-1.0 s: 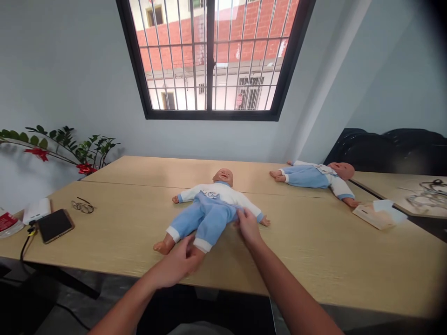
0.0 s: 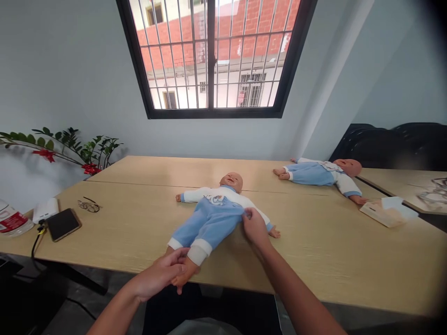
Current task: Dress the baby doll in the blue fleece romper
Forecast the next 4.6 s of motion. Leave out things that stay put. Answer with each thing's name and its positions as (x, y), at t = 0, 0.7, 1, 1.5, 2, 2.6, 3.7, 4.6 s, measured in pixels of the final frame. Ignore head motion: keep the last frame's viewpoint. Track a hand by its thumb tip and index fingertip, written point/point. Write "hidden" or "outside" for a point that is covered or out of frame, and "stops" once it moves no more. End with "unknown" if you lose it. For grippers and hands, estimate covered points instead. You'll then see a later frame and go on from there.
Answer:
baby doll: (219, 210) (225, 205) (226, 201) (227, 200) (229, 202) (233, 204) (230, 204) (230, 202)
blue fleece romper: (214, 220) (224, 213) (225, 210) (227, 210) (230, 213) (237, 220) stops
left hand: (185, 268)/(194, 251) (250, 259)/(244, 240) (248, 254)/(240, 235) (254, 272)/(251, 243) (218, 199)/(214, 193) (219, 204)/(216, 209) (220, 201)/(219, 201) (217, 199)/(217, 196)
right hand: (243, 214)/(243, 212) (240, 209)/(243, 199) (239, 213)/(240, 208) (244, 223)/(244, 216) (241, 207)/(244, 195) (227, 206)/(229, 197) (223, 192)/(220, 192) (230, 199)/(237, 206)

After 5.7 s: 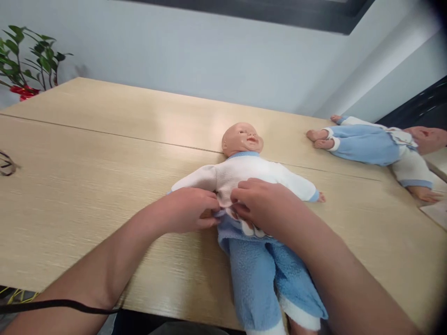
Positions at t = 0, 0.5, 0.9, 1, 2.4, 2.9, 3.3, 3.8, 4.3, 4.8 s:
baby doll: (254, 200) (256, 209) (256, 211) (256, 211) (259, 216) (258, 215) (268, 216) (267, 219) (263, 220) (259, 219)
blue fleece romper: (264, 251) (271, 268) (271, 269) (269, 270) (269, 263) (268, 262) (274, 260) (269, 264) (264, 268) (261, 265)
left hand: (217, 219)/(212, 223) (213, 220)/(215, 224) (210, 230)/(203, 233) (212, 223)/(208, 224) (231, 214)/(231, 210) (212, 206)/(215, 207) (217, 213)/(219, 218) (210, 204)/(211, 205) (201, 201)/(204, 200) (203, 194)/(206, 194)
right hand: (233, 208)/(238, 211) (236, 222)/(243, 228) unknown

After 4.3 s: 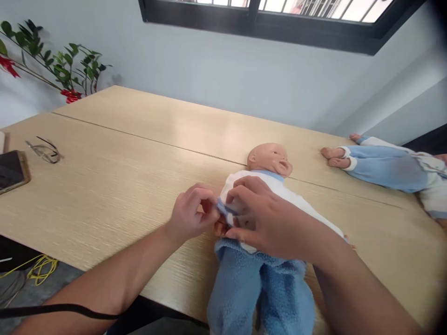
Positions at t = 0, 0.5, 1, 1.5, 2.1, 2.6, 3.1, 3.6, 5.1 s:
baby doll: (265, 228) (262, 227) (261, 229) (258, 230) (258, 229) (259, 229) (260, 230) (258, 223) (256, 217)
blue fleece romper: (262, 272) (260, 269) (259, 263) (256, 265) (259, 259) (260, 251) (260, 259) (257, 252) (252, 242)
left hand: (210, 203)/(212, 203) (212, 198)/(215, 197) (215, 197)/(210, 202) (225, 215)/(218, 213) (225, 222)/(221, 217) (188, 214)/(180, 215) (177, 200)/(173, 207) (178, 197)/(180, 203) (219, 210)/(220, 209)
right hand: (232, 225)/(229, 206) (239, 203)/(234, 194) (217, 188)/(227, 197) (212, 198)/(225, 208) (215, 183)/(222, 188) (246, 170)/(255, 174) (247, 171)/(253, 180) (255, 178)/(259, 185) (212, 315)/(205, 306)

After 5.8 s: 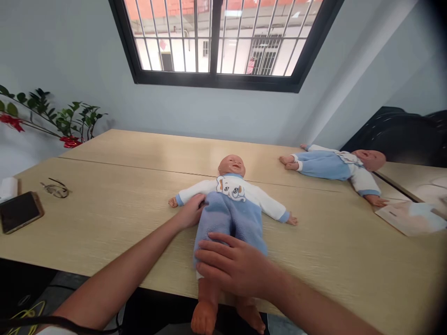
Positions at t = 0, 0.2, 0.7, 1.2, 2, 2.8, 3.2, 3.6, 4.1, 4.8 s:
blue fleece romper: (231, 226) (233, 224) (232, 225) (229, 223) (227, 220) stops
left hand: (210, 203)/(209, 206) (209, 207)/(212, 209) (207, 198)/(205, 200) (240, 198)/(244, 193) (242, 203)/(241, 193) (241, 200)/(238, 192) (241, 195)/(244, 193) (248, 194)/(252, 190) (251, 205)/(248, 205) (245, 188)/(250, 189)
right hand: (209, 269)/(200, 268) (217, 261)/(207, 260) (209, 269)/(200, 266) (240, 206)/(233, 197) (247, 203)/(242, 199) (250, 201)/(248, 198) (261, 201)/(258, 194) (258, 197)/(252, 197) (259, 203)/(263, 209) (264, 215)/(264, 202)

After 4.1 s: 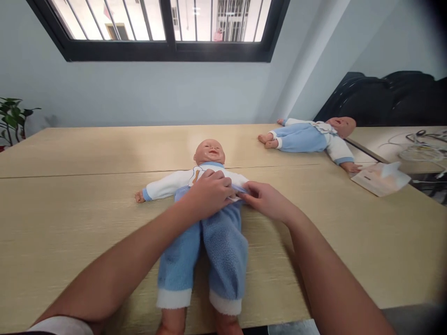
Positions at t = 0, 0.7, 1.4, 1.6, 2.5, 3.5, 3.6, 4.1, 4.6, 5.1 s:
baby doll: (207, 199) (208, 201) (207, 200) (207, 200) (207, 203) (208, 206) (209, 206) (212, 203) (213, 203) (213, 208)
blue fleece romper: (205, 221) (204, 224) (203, 222) (203, 222) (204, 224) (202, 231) (203, 231) (204, 226) (203, 230) (203, 234)
left hand: (232, 198)/(229, 198) (223, 179)/(228, 180) (219, 177)/(224, 174) (222, 177)/(227, 175) (215, 172)/(215, 180) (230, 209)/(233, 205) (233, 216)/(237, 212) (210, 164)/(213, 152) (211, 161)/(211, 151) (240, 208)/(244, 195)
right hand: (240, 194)/(246, 200) (248, 205)/(247, 190) (265, 173)/(285, 143) (242, 178)/(248, 155) (227, 187)/(227, 188) (248, 178)/(247, 184) (247, 177)/(247, 183) (247, 176)/(234, 176) unknown

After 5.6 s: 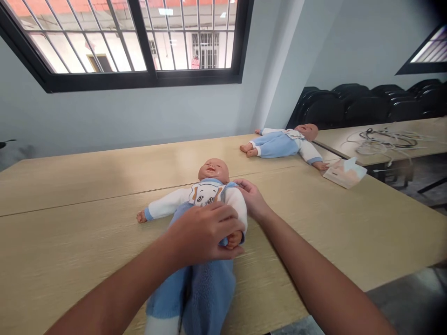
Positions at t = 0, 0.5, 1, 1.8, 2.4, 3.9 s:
left hand: (242, 246)/(240, 232) (240, 250)/(240, 235) (210, 216)/(214, 205) (213, 218)/(217, 205) (211, 200)/(211, 190) (192, 301)/(206, 277)
right hand: (233, 185)/(230, 184) (233, 191)/(236, 190) (231, 199)/(234, 202) (225, 200)/(228, 204) (231, 213)/(232, 222) (233, 194)/(229, 192)

